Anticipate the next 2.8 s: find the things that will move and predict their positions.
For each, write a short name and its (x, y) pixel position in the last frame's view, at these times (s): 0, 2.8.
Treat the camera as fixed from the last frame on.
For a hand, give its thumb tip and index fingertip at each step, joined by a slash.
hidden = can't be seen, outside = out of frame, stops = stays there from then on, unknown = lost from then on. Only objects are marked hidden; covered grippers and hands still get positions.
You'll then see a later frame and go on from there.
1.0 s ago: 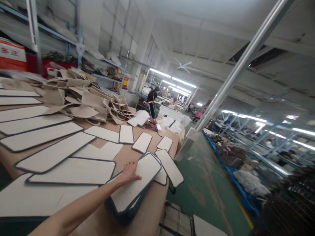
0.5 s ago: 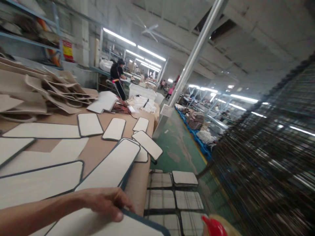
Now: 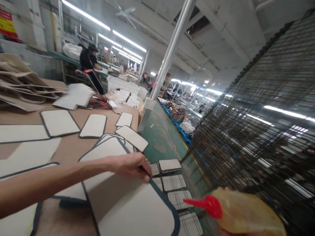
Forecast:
white panel with dark trim: (125, 197) (116, 190)
glue bottle with red nozzle: (244, 213) (210, 201)
left hand: (153, 185)/(148, 189) (137, 156)/(128, 159)
right hand: (217, 204)/(223, 196) (225, 211)/(214, 189)

